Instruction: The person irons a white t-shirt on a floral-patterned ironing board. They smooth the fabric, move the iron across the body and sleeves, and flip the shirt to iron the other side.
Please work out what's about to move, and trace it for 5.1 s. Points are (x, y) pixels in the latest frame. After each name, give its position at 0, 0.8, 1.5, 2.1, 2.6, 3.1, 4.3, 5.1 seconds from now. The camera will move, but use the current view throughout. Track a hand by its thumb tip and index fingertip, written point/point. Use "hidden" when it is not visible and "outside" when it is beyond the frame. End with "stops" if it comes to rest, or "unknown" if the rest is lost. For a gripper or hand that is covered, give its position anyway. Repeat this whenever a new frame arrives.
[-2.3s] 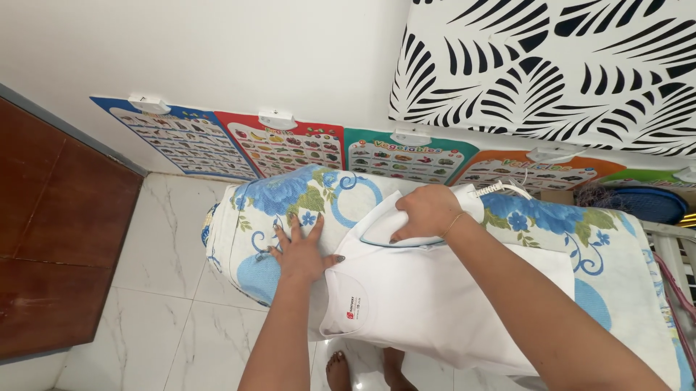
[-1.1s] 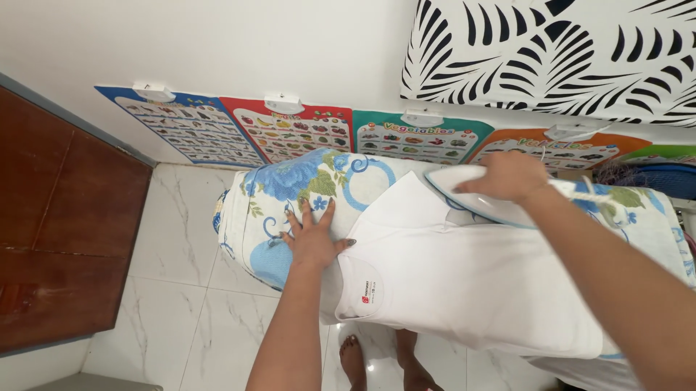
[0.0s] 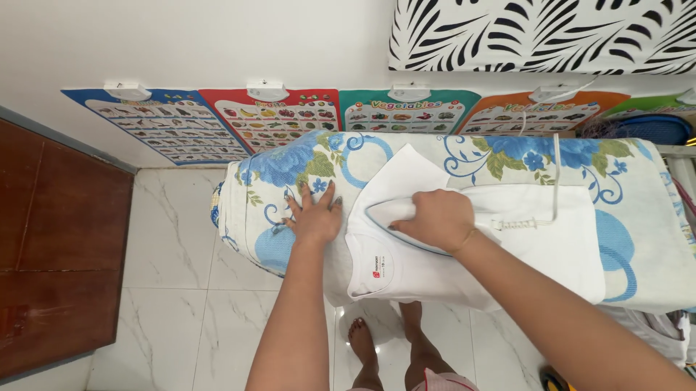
white and blue clothes iron: (426, 226) (401, 221) (407, 221) (408, 221) (410, 222) (438, 221) (499, 209) (505, 208)
white t-shirt: (468, 248) (468, 248) (468, 248) (468, 248) (468, 248) (468, 248) (468, 248) (480, 235)
left hand: (338, 204)/(332, 185) (336, 203)/(332, 184) (336, 203)/(332, 185) (335, 202)/(332, 186) (334, 202)/(331, 187) (334, 202)/(331, 188) (357, 225)/(331, 185) (371, 183)/(368, 192)
right hand: (393, 232)/(421, 219) (368, 232)/(391, 217) (374, 231)/(395, 218) (379, 233)/(402, 218) (381, 238)/(401, 220) (404, 230)/(430, 216) (470, 220)/(492, 204) (475, 219)/(497, 203)

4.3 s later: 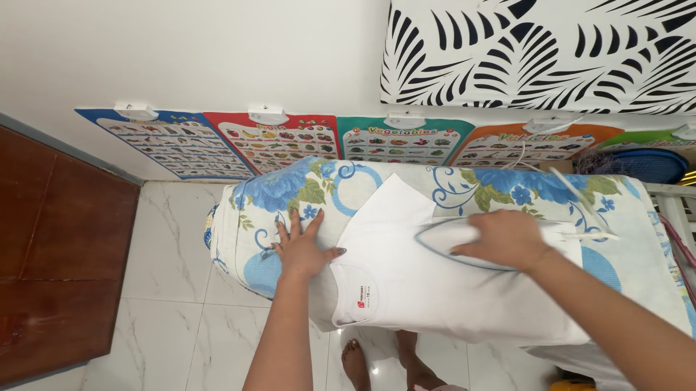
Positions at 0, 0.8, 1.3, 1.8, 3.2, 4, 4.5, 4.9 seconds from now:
white and blue clothes iron: (484, 242) (506, 235) (506, 229) (513, 235) (582, 239) (537, 224) (684, 162) (684, 191)
white t-shirt: (444, 277) (458, 273) (452, 272) (454, 272) (460, 274) (457, 273) (461, 268) (467, 269)
left hand: (344, 255)/(320, 214) (359, 212)/(356, 221) (351, 214)/(349, 222) (349, 215)/(347, 220) (348, 217)/(345, 221) (349, 216)/(346, 221) (363, 234)/(351, 230) (360, 238)/(349, 235)
right hand: (455, 253)/(478, 236) (460, 252)/(483, 236) (460, 243)/(485, 225) (468, 242)/(496, 227) (529, 247)/(558, 234) (486, 224)/(513, 203) (670, 169)/(665, 171) (649, 209)/(658, 202)

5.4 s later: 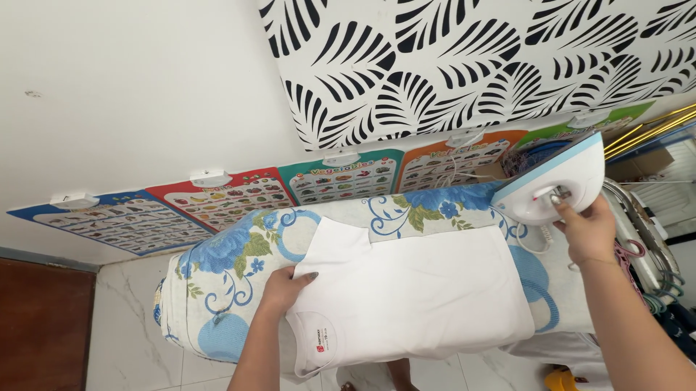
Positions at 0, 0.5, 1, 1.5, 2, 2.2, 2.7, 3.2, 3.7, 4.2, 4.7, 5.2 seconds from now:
white and blue clothes iron: (552, 184) (655, 155) (556, 189) (559, 190) (549, 192) stops
white t-shirt: (409, 295) (407, 294) (403, 295) (408, 296) (405, 301) (400, 303) (356, 228) (336, 98) (358, 144) (359, 145) (372, 117) (370, 126)
left hand: (312, 276)/(307, 276) (312, 278)/(307, 277) (311, 275)/(303, 274) (325, 257)/(295, 250) (330, 254)/(296, 237) (405, 227)/(387, 200) (313, 77)/(317, 80) (190, 17)/(182, 6) (246, 115)/(240, 95) (245, 113)/(266, 85) (230, 52)/(223, 48) (250, 100)/(252, 84)
right hand: (558, 204)/(568, 191) (662, 178)/(681, 163) (553, 208)/(573, 196) (547, 211)/(585, 203) (468, 256)/(482, 251) (434, 253)/(441, 242) (422, 170)/(421, 138) (513, 24)/(506, 18) (512, 71)/(495, 58) (505, 75)/(488, 74) (523, 15)/(520, 7) (524, 58)/(517, 51)

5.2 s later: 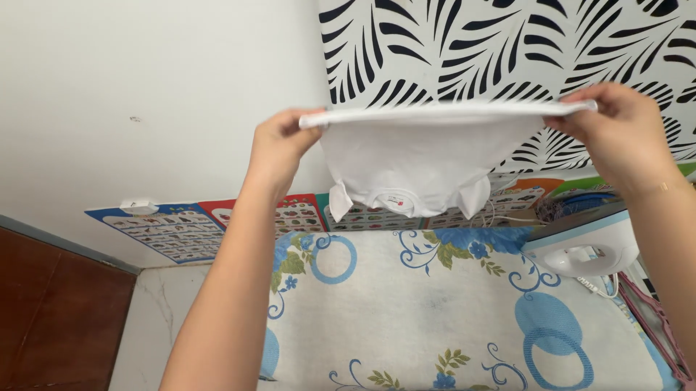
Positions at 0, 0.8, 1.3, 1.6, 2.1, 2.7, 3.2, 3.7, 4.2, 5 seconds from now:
white t-shirt: (419, 161) (419, 283) (419, 287) (420, 287) (421, 283) (423, 282) (421, 282) stops
left hand: (319, 129)/(322, 116) (353, 308)/(345, 316) (355, 337)/(348, 334) (353, 343)/(341, 329) (393, 347)/(395, 338) (392, 352)/(394, 350) (378, 337)/(380, 332) (347, 315)/(341, 320) (354, 320)/(330, 305) (470, 373)/(479, 353)
right hand: (567, 114)/(561, 107) (493, 315)/(501, 317) (511, 336)/(515, 336) (511, 339)/(513, 325) (445, 346)/(441, 334) (458, 358)/(454, 344) (481, 331)/(483, 323) (501, 335)/(513, 337) (569, 295)/(623, 303) (579, 254)/(583, 240)

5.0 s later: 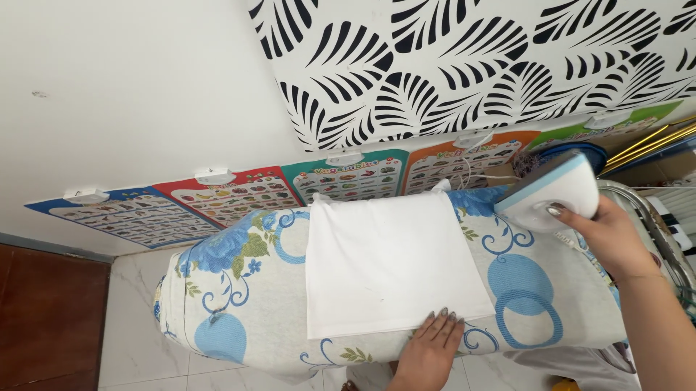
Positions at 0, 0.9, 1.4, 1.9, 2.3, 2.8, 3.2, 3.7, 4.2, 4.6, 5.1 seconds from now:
white and blue clothes iron: (551, 195) (395, 298) (361, 317) (359, 317) (371, 314) (397, 305) (434, 297) (455, 293) (450, 286) (387, 277) (367, 244)
left hand: (449, 343)/(457, 322) (324, 298)/(316, 299) (312, 296)/(313, 293) (309, 297)/(311, 293) (310, 298)/(310, 294) (310, 297)/(311, 296) (310, 298)/(310, 297) (316, 299)/(310, 297) (335, 327)/(311, 300) (334, 329)/(310, 301) (335, 333)/(308, 302)
right hand: (556, 214)/(561, 199) (384, 318)/(397, 298) (346, 336)/(364, 316) (347, 336)/(362, 318) (360, 333)/(372, 314) (393, 328)/(402, 307) (428, 319)/(432, 294) (448, 312)/(459, 291) (437, 299)/(450, 276) (370, 287)/(387, 270) (347, 253)/(368, 237)

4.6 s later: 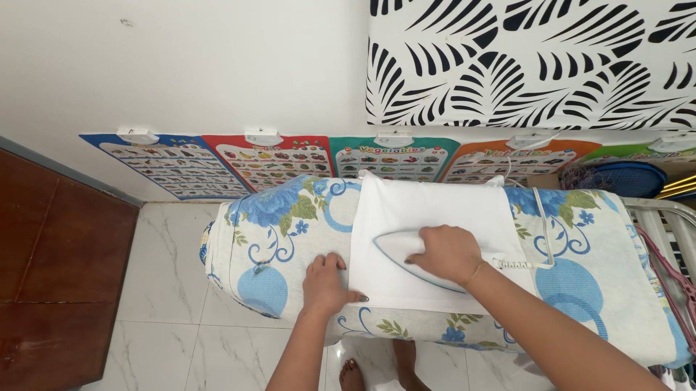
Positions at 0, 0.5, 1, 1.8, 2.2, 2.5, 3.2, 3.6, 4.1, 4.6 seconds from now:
white and blue clothes iron: (432, 257) (414, 223) (424, 224) (422, 232) (477, 220) (485, 246) (496, 250) (449, 273) (528, 297) (437, 299)
right hand: (409, 265)/(427, 251) (389, 228)/(411, 216) (400, 228)/(421, 214) (403, 248)/(416, 228) (450, 213)/(475, 204) (466, 260)/(482, 243) (474, 262)/(485, 242) (432, 291)/(446, 274) (509, 315)/(520, 294) (417, 319)/(433, 303)

